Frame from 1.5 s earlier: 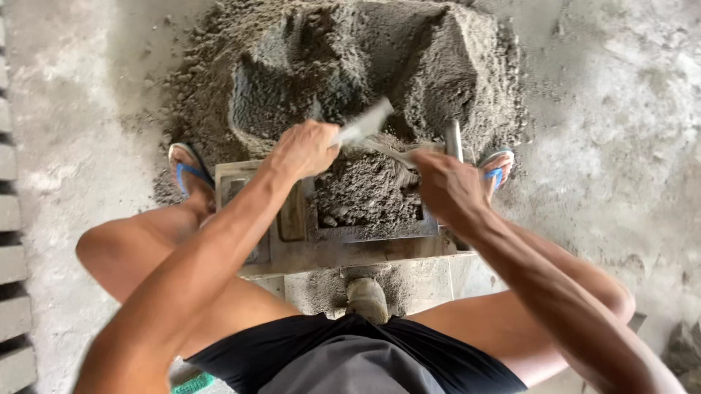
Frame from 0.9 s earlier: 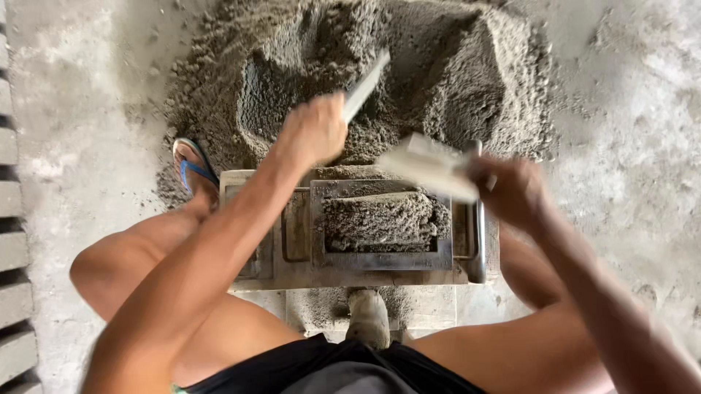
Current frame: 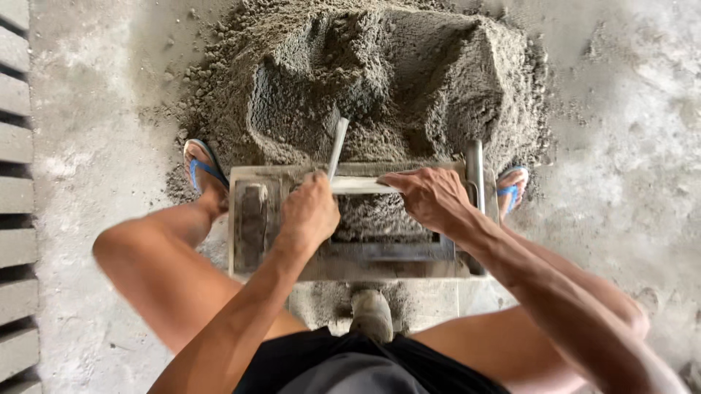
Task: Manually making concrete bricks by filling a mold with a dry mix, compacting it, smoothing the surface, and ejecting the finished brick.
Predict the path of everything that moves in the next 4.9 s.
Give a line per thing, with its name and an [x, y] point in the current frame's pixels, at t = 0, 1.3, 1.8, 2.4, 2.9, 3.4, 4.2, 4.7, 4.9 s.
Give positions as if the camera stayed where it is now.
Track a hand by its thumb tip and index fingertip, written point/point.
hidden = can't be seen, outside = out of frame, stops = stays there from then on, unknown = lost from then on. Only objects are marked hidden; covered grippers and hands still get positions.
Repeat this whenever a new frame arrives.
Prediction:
flat grey scooping paddle: [337, 148] [352, 158] [351, 177] [337, 153] [329, 106] [353, 122] stops
flat grey scooping paddle: [364, 185] [421, 183] [432, 166] [483, 199] [457, 95] [422, 122] stops
wooden press plate with block handle: hidden hidden hidden hidden hidden hidden [188, 336] [203, 313] [183, 301]
left hand: [332, 206]/[323, 196] [334, 209]/[331, 190] [362, 239]/[348, 223] [305, 201]/[335, 157] [320, 121]/[316, 109] [315, 130]/[313, 139] [152, 245]/[130, 234] [228, 301]/[209, 298] [202, 303]/[181, 294]
right hand: [405, 186]/[387, 185] [469, 203]/[445, 193] [448, 223]/[433, 197] [519, 245]/[507, 241] [459, 112]/[467, 113] [457, 144]/[463, 140] [230, 175]/[249, 184] [168, 314]/[172, 302] [104, 292]/[100, 279]

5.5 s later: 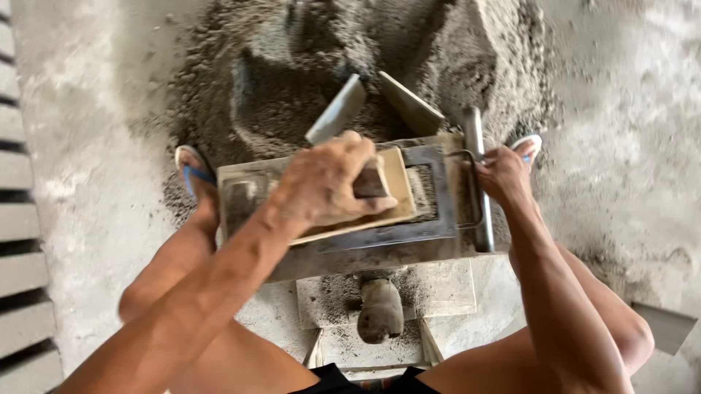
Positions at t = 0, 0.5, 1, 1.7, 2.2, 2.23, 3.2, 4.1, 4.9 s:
wooden press plate with block handle: [353, 195] [395, 184] [386, 199] [369, 197] [367, 204] [367, 204] [369, 195] [378, 193] [139, 220]
steel tamping bar: [479, 181] [492, 168] [570, 196] [412, 245] [412, 265] [419, 260] [409, 222] [485, 217] [459, 181]
left hand: [390, 216]/[364, 172] [429, 212]/[412, 175] [418, 223]/[396, 163] [350, 236]/[336, 173] [340, 235]/[335, 175] [340, 236]/[333, 176] [347, 245]/[334, 180] [396, 220]/[385, 180] [182, 230]/[146, 191]
right hand: [463, 172]/[480, 165] [477, 163]/[489, 168] [527, 162]/[592, 137] [395, 208]/[391, 238] [399, 216]/[388, 246] [403, 210]/[392, 240] [398, 217]/[387, 244] [477, 187]/[476, 219] [179, 233]/[127, 214]

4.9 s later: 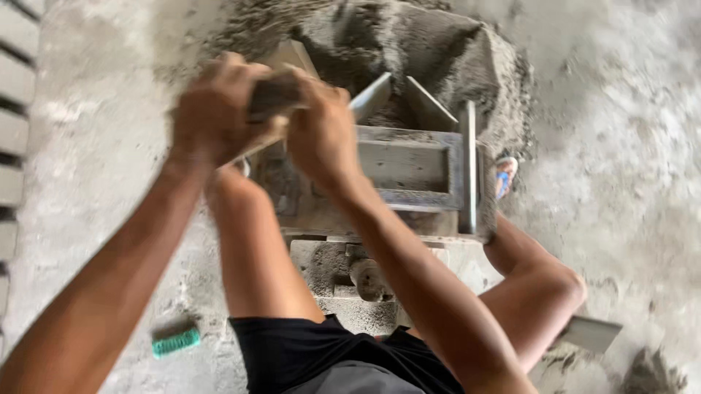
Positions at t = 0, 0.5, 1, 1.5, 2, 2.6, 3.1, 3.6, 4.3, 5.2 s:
wooden press plate with block handle: [274, 98] [179, 252] [203, 253] [228, 255] stops
wide metal scraper blade: [592, 333] [592, 333] [592, 333] [592, 333] [583, 355] [573, 379] [527, 337] [665, 324] [450, 197] [455, 173]
left hand: [280, 129]/[264, 87] [199, 255]/[167, 247] [329, 111]/[330, 94] [404, 186]/[405, 153] [605, 238]/[606, 225] [606, 327]/[598, 322] [601, 309]/[589, 299] [630, 261]/[630, 247] [378, 164]/[383, 144] [385, 161]/[387, 139]
right hand: [297, 121]/[269, 90] [204, 254]/[202, 239] [389, 134]/[387, 121] [419, 179]/[410, 149] [618, 281]/[614, 281] [572, 379]/[574, 386] [528, 332]/[518, 336] [641, 321]/[646, 334] [436, 212]/[448, 219] [455, 185]/[486, 164]

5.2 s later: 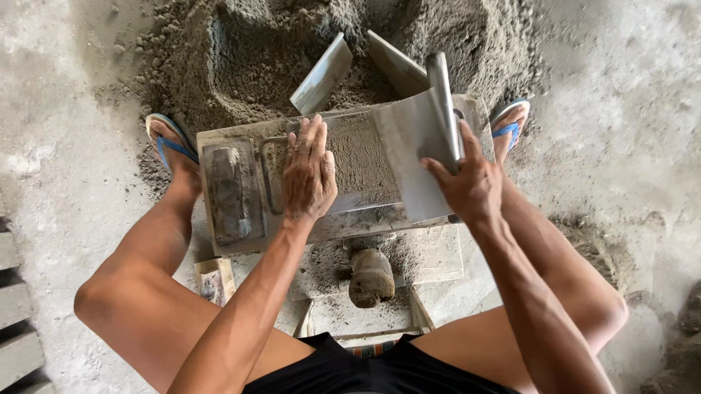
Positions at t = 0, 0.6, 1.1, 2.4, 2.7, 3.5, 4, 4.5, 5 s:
wide metal scraper blade: [418, 153] [398, 129] [345, 153] [400, 123] [427, 178] [324, 148] outside [624, 282] [639, 295]
left hand: [330, 160]/[327, 130] [325, 159]/[327, 128] [254, 177]/[254, 142] [318, 162]/[313, 130] [321, 163]/[314, 132] [254, 144]/[296, 110] outside [652, 245]/[623, 240] [456, 185]/[456, 171]
right hand: [421, 168]/[458, 131] [411, 134]/[421, 121] [355, 159]/[380, 155] [415, 146]/[442, 137] [427, 183]/[457, 173] [345, 177]/[349, 166] [700, 283]/outside [615, 281]/[650, 281] [489, 215]/[494, 176]

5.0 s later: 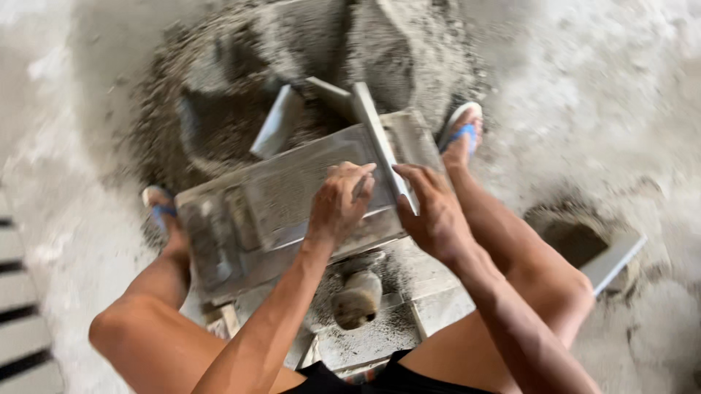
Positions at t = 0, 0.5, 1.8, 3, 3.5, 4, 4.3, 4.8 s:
steel tamping bar: [383, 148] [383, 148] [381, 156] [294, 186] [323, 232] [319, 215] [327, 216] [418, 190]
dark metal press lid with handle: [210, 241] [214, 237] [315, 187] [308, 198] [308, 188] stops
left hand: [372, 184]/[375, 173] [224, 227]/[196, 241] [330, 202]/[313, 176] [301, 231]/[272, 181] [300, 231]/[271, 182] [299, 234]/[271, 185] [298, 230]/[269, 184] [226, 210]/[224, 208]
right hand: [406, 205]/[397, 169] [288, 225]/[279, 211] [412, 183]/[415, 177] [280, 212]/[282, 215] [304, 210]/[317, 222] [298, 202]/[315, 228] [307, 200]/[320, 224] [401, 162]/[412, 191]

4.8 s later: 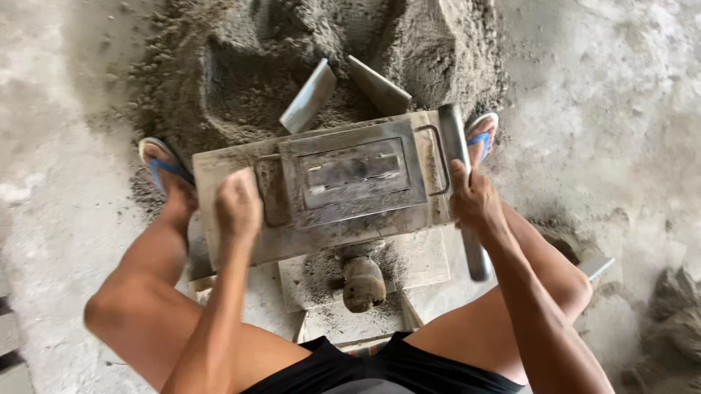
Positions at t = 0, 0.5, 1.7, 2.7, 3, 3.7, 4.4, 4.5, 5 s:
metal brick mold with handles: [353, 173] [353, 173] [342, 149] [368, 284] [363, 262] stops
steel tamping bar: [464, 193] [452, 168] [447, 156] stops
dark metal press lid with handle: [354, 173] [354, 173] [342, 146] [381, 307] [381, 307] [396, 299] [225, 201] [223, 196] [235, 201]
left hand: [267, 179]/[261, 177] [230, 102]/[263, 138] [273, 99]/[263, 120] [304, 278]/[310, 286] [302, 280]/[304, 283] [405, 327]/[401, 292] [243, 202]/[234, 200] [241, 197]/[231, 198] [289, 240]/[299, 249]
right hand: [453, 164]/[451, 192] [443, 165]/[459, 167] [426, 132]/[420, 133] [431, 254]/[428, 266] [441, 250]/[436, 246] [429, 329]/[422, 302] [228, 189]/[220, 180] [223, 187]/[215, 178] [455, 218]/[447, 206]

